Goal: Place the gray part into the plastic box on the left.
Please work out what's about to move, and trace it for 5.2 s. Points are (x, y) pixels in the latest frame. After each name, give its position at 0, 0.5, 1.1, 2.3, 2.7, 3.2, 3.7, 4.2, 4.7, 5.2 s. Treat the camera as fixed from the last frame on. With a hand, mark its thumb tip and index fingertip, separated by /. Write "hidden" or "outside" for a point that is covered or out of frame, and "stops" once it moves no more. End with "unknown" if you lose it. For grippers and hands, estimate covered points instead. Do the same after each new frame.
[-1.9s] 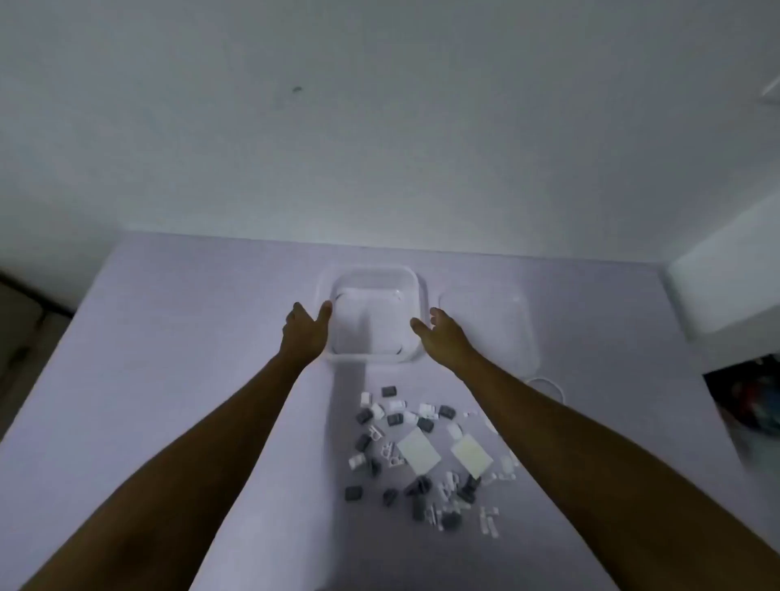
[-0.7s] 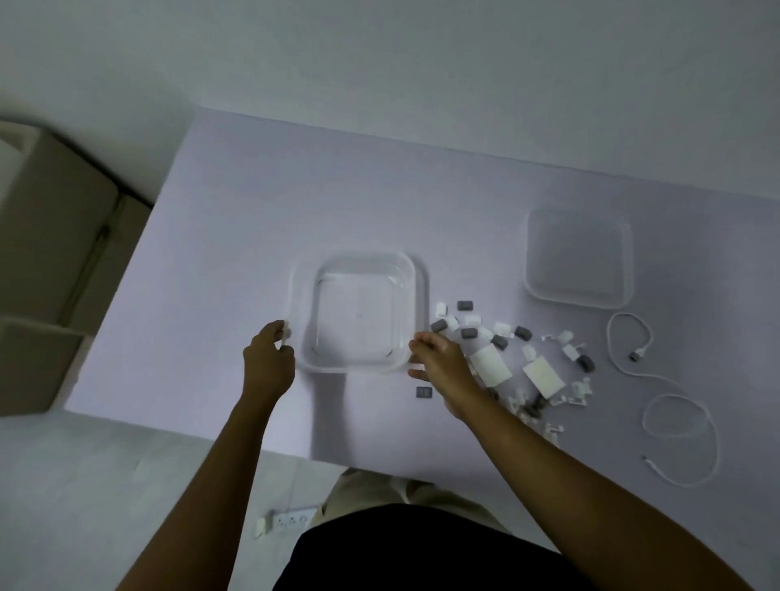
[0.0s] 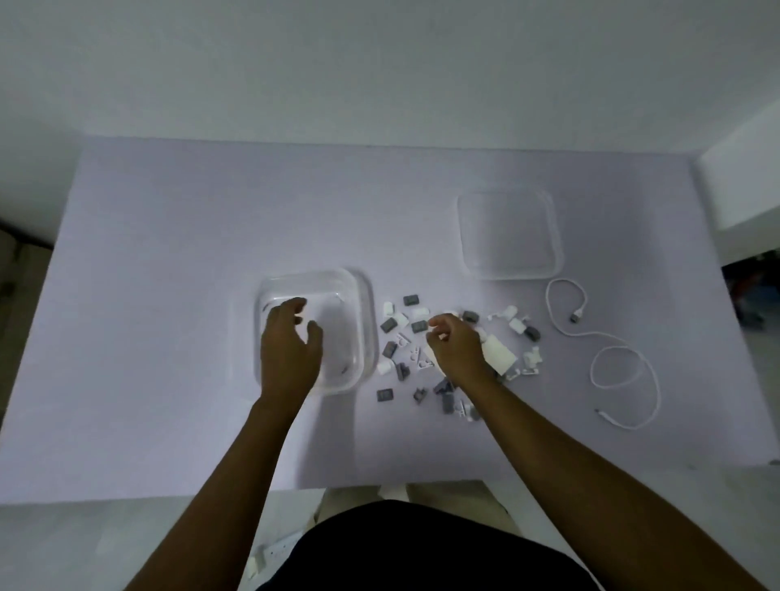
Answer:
bunch of gray clips: hidden hidden (399, 324) (419, 304) hidden hidden hidden hidden hidden hidden
bunch of gray clips: hidden (471, 321) (456, 329) (523, 317) (545, 326) (539, 329) (548, 301) (541, 345) (511, 376) (537, 390)
left hand: (322, 323)/(312, 302) (400, 340)/(392, 318) (407, 322)/(408, 329) (427, 288)/(432, 292) (426, 297)/(407, 290) (427, 268)/(416, 275) (459, 219)/(442, 216) (451, 225)/(445, 229) (454, 254)/(443, 252) (466, 262)/(457, 271)
right hand: (433, 333)/(435, 324) (472, 325)/(466, 319) (452, 333)/(448, 333) (517, 286)/(521, 311) (534, 322)/(547, 324) (521, 339)/(528, 325) (538, 299)/(536, 295) (517, 327)/(525, 346) (503, 378)/(498, 368) (519, 374)/(521, 374)

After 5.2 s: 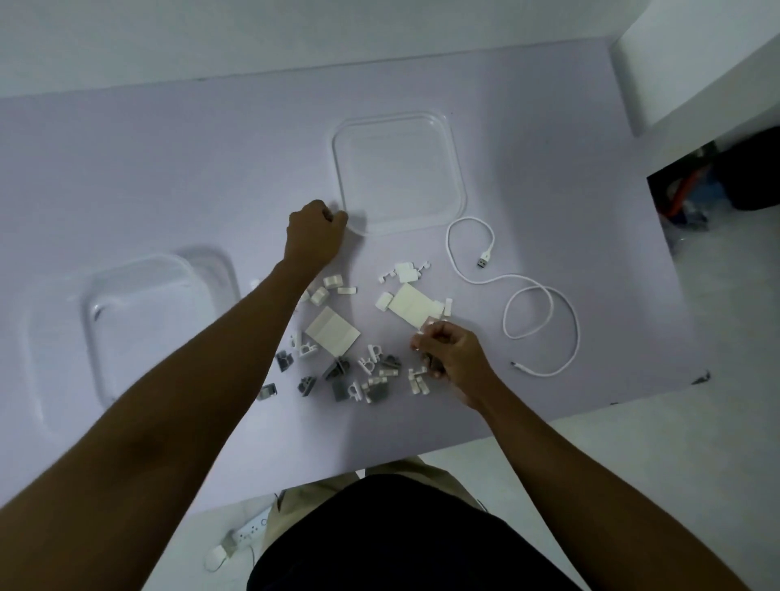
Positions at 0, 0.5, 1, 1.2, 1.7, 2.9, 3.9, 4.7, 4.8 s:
bunch of gray clips: hidden hidden hidden hidden (128, 365) (120, 387) stops
bunch of gray clips: (431, 359) (396, 354) (404, 349) (402, 348) (251, 312) (119, 380) stops
handful of gray clips: hidden hidden hidden hidden hidden (304, 383) (318, 376) (339, 370) (353, 371)
left hand: (336, 217)/(331, 229) (291, 329)/(290, 342) (277, 365)/(284, 365) (280, 361)/(281, 360) (121, 367)/(117, 374) (15, 367)/(20, 386) (253, 378)/(255, 359) (276, 388)/(293, 377) (273, 395)/(291, 383)
right hand: (414, 342)/(417, 341) (382, 362)/(386, 353) (388, 360)/(400, 348) (383, 356)/(397, 353) (211, 323)/(232, 325) (104, 392)/(117, 375) (339, 373)/(322, 361) (340, 364)/(338, 345) (360, 355)/(356, 339)

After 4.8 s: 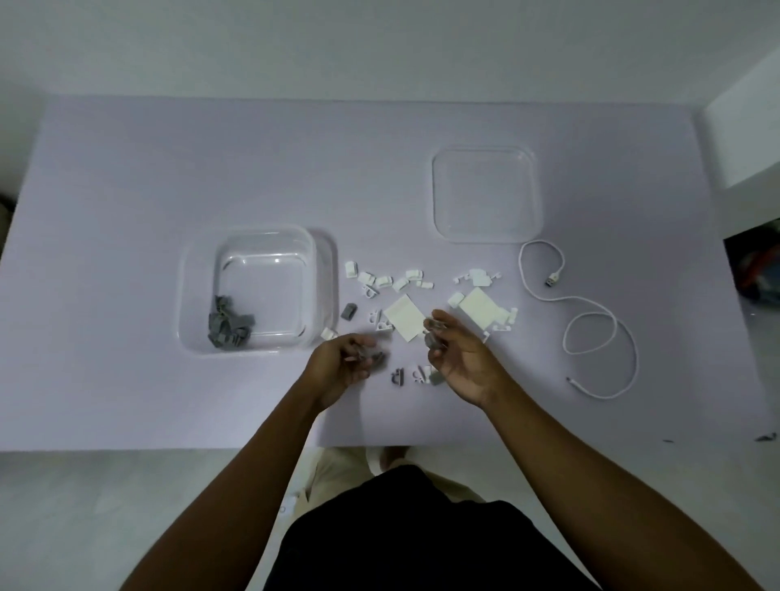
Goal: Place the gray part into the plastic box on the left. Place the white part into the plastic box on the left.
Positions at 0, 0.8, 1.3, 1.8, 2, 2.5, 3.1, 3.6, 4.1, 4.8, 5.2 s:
handful of gray clips: (366, 357) hidden hidden hidden hidden hidden (242, 327) (226, 327) stops
handful of gray clips: (434, 340) (444, 375) (482, 383) (419, 352) (401, 331) (359, 284) (253, 276) (212, 311) (224, 317) stops
left hand: (355, 354)/(372, 346) (387, 355)/(373, 366) (412, 371)/(385, 385) (340, 326)/(321, 347) (268, 311)/(258, 334) (226, 313)/(230, 307) (213, 321)/(219, 310) (172, 284)/(189, 299) (173, 282)/(190, 293) (218, 249)/(212, 234) (336, 266)/(350, 252)
right hand: (437, 332)/(435, 318) (445, 385)/(440, 368) (481, 364)/(475, 366) (407, 326)/(405, 347) (369, 315)/(365, 312) (347, 280)/(355, 294) (247, 268)/(247, 277) (203, 311)/(213, 312) (242, 309)/(236, 290) (330, 289)/(315, 279) (378, 334)/(375, 305)

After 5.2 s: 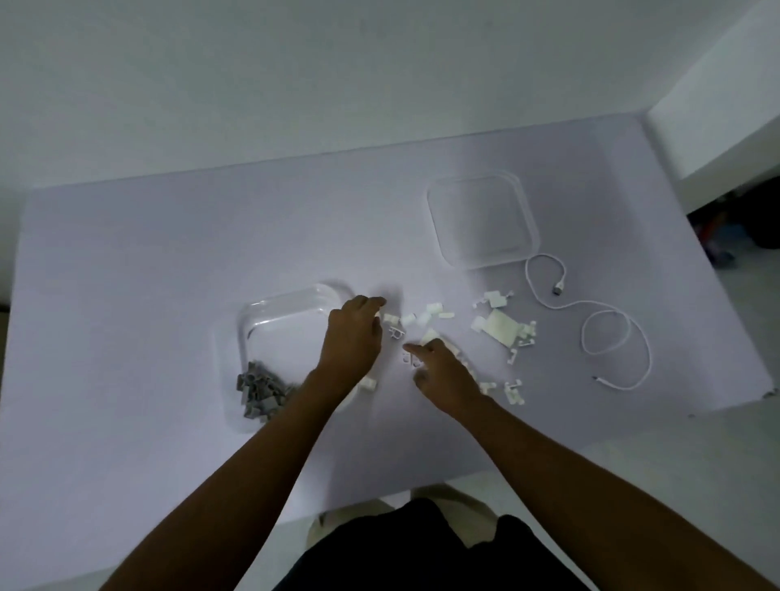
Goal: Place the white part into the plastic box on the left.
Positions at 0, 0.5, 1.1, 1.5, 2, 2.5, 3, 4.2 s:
bunch of white clips: hidden (404, 328) (402, 323) (400, 319) (398, 314) (396, 319) (400, 307) hidden
bunch of white clips: hidden (420, 363) (431, 329) (437, 308) (467, 288) (426, 312) (421, 321) (396, 314)
left hand: (373, 319)/(383, 302) (397, 332)/(399, 328) (404, 320)/(399, 321) (412, 316)/(405, 312) (391, 319)/(396, 333) (379, 303)/(364, 310) (387, 304)/(398, 313) (383, 384)/(352, 373)
right hand: (416, 372)/(406, 344) (419, 369)/(413, 353) (460, 307)/(466, 326) (436, 313)/(431, 305) (467, 272)/(460, 283) (419, 320)/(414, 307) (415, 329)/(414, 320) (386, 324)/(394, 315)

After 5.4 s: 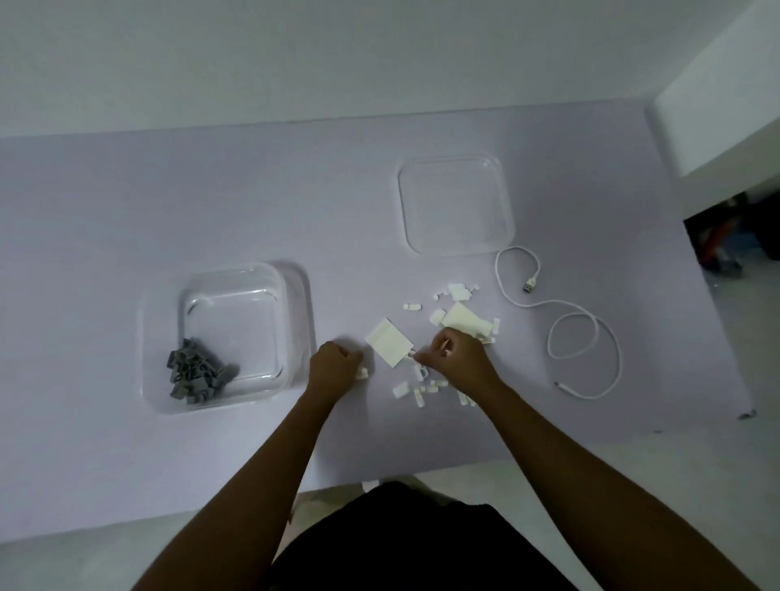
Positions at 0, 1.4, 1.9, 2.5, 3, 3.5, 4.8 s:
bunch of white clips: (362, 372) (316, 322) (265, 378) (255, 378) stops
bunch of white clips: (444, 346) (413, 341) (324, 303) (253, 306) (250, 366) (259, 364) (264, 352)
left hand: (356, 353)/(355, 367) (322, 310)/(319, 326) (259, 352)/(245, 374) (163, 344)/(177, 335) (143, 347)/(156, 352) (146, 340)/(127, 332) (361, 351)/(369, 358)
right hand: (415, 358)/(434, 356) (393, 338)/(406, 348) (301, 307)/(312, 325) (218, 312)/(244, 323) (231, 378)/(250, 366) (247, 367)/(251, 364) (405, 384)/(400, 380)

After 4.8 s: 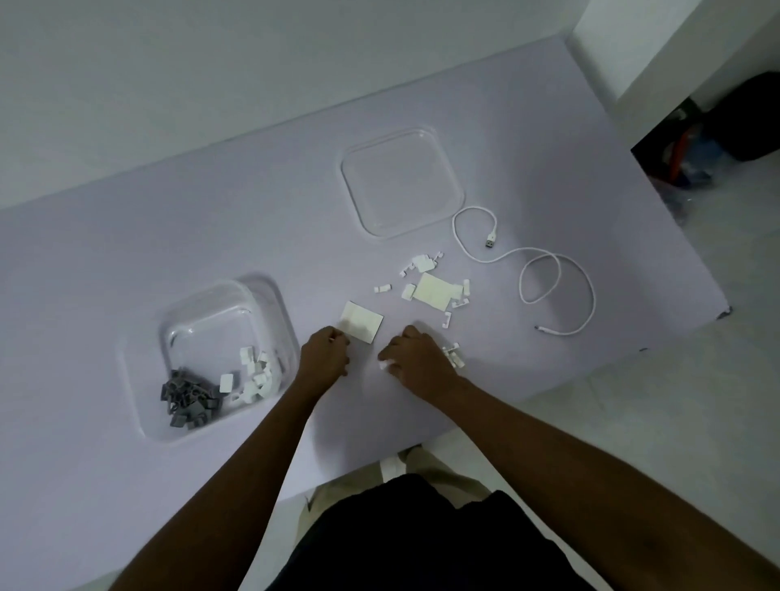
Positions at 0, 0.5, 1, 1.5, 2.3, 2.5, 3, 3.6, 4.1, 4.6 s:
cream square pad: (433, 291) (433, 291) (433, 291) (433, 291) (433, 291) (433, 291) (433, 291) (396, 273) (139, 328) (149, 356)
handful of white clips: (385, 363) (509, 339) (469, 297) (457, 283) (448, 265) (432, 262) (454, 259) (429, 263) (315, 320) (222, 366)
left hand: (338, 340)/(348, 345) (393, 327)/(390, 333) (425, 287)/(410, 276) (432, 254)/(418, 260) (418, 248)/(409, 244) (403, 238)/(399, 238) (407, 271)/(390, 289) (369, 279)/(368, 299) (141, 359)/(151, 374) (143, 378)/(144, 402)
right hand: (389, 361)/(384, 359) (502, 318)/(497, 330) (461, 301)/(465, 297) (455, 291)/(462, 289) (430, 269)/(447, 271) (425, 269)/(436, 259) (447, 261)/(447, 275) (425, 246)/(413, 260) (207, 326)/(220, 342) (217, 379)/(229, 371)

